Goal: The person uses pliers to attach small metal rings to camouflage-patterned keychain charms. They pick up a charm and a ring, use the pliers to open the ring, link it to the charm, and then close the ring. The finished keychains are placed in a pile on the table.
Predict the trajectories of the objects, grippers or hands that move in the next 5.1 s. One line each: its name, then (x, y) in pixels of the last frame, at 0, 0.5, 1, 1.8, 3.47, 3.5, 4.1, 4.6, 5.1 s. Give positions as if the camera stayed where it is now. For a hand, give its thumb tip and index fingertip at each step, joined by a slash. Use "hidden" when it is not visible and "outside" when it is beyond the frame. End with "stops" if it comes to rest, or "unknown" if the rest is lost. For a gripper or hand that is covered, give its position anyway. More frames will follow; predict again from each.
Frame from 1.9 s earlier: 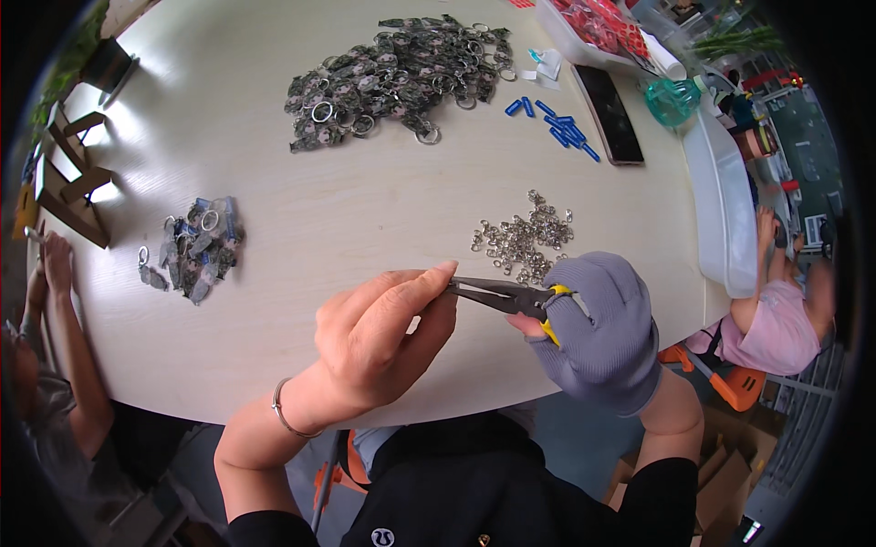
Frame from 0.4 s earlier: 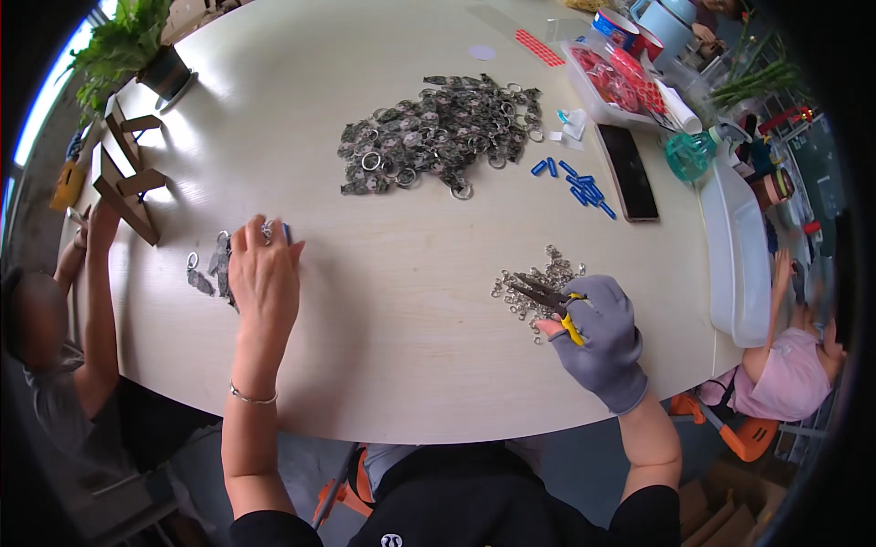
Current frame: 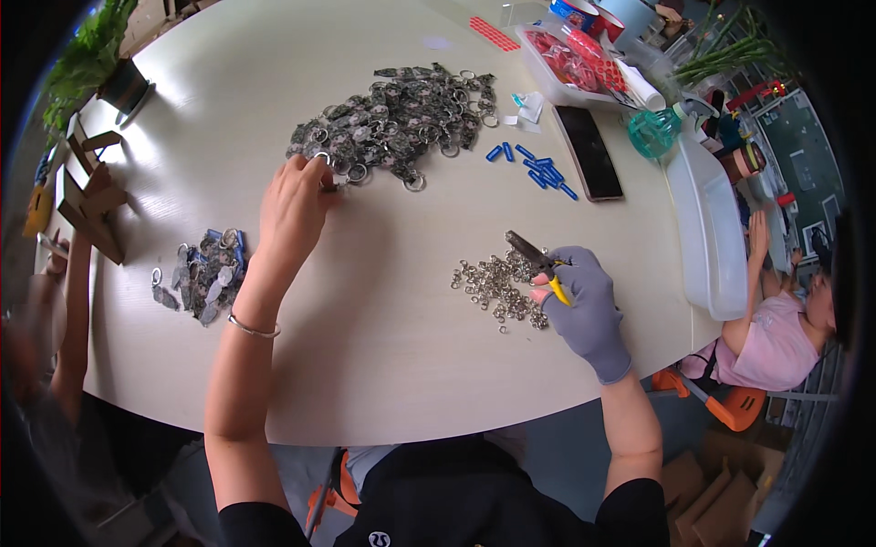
yellow-handled pliers: (539, 260) (459, 259) (464, 260) (427, 277) (431, 283) (435, 281) (450, 282) (503, 135) (455, 268)
camouflage keychain charm: (328, 183) (371, 288) (388, 297) (404, 317) (407, 320) (408, 319) (420, 320) (404, 313) (396, 320)
small silver clasp: hidden hidden (458, 278) (421, 299) (425, 304) (426, 303) (432, 317) hidden hidden
small blue tag: (494, 153) (494, 153) (494, 153) (494, 153) (494, 153) (494, 153) (494, 153) (491, 149) (439, 302)
left hand: (331, 195)/(324, 177) (391, 272)/(389, 278) (410, 291)/(411, 294) (425, 328)/(435, 303) (426, 324)/(433, 307) (426, 319)/(431, 302) (421, 325)/(427, 312) (414, 312)/(420, 308) (413, 311)/(419, 307)
right hand: (534, 292)/(542, 284) (465, 288)/(475, 279) (470, 287)/(476, 280) (436, 305)/(444, 290) (440, 306)/(447, 294) (441, 306)/(449, 295) (452, 301)/(460, 290) (496, 156)/(520, 151) (463, 303)/(473, 287)

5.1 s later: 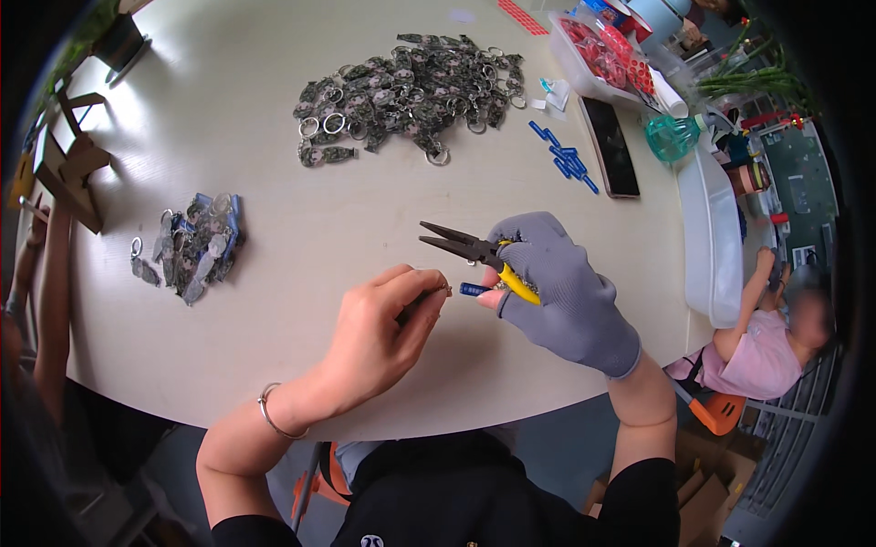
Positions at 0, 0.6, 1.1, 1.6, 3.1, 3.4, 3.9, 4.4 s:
yellow-handled pliers: (486, 253) (475, 262) (471, 261) (502, 260) (519, 302) (514, 312) (511, 323) (506, 336)
camouflage keychain charm: (415, 306) (420, 302) (424, 298) (408, 318) (414, 302) (434, 301) (439, 311) (438, 320)
small blue tag: (474, 290) (463, 299) (461, 294) (457, 292) (450, 288) (444, 296) (449, 308) (451, 311)
left hand: (435, 297)/(441, 293) (438, 303)/(450, 289) (448, 303)/(452, 290) (436, 279)/(441, 290) (453, 306)/(451, 279) (439, 306)/(446, 279) (436, 312)/(451, 281) (430, 317)/(452, 284)
right hand: (492, 292)/(504, 275) (475, 304)/(489, 283) (474, 306)/(489, 289) (492, 309)/(517, 282) (514, 324)/(536, 309) (512, 335)/(533, 322) (502, 350)/(528, 338) (495, 352)/(521, 343)

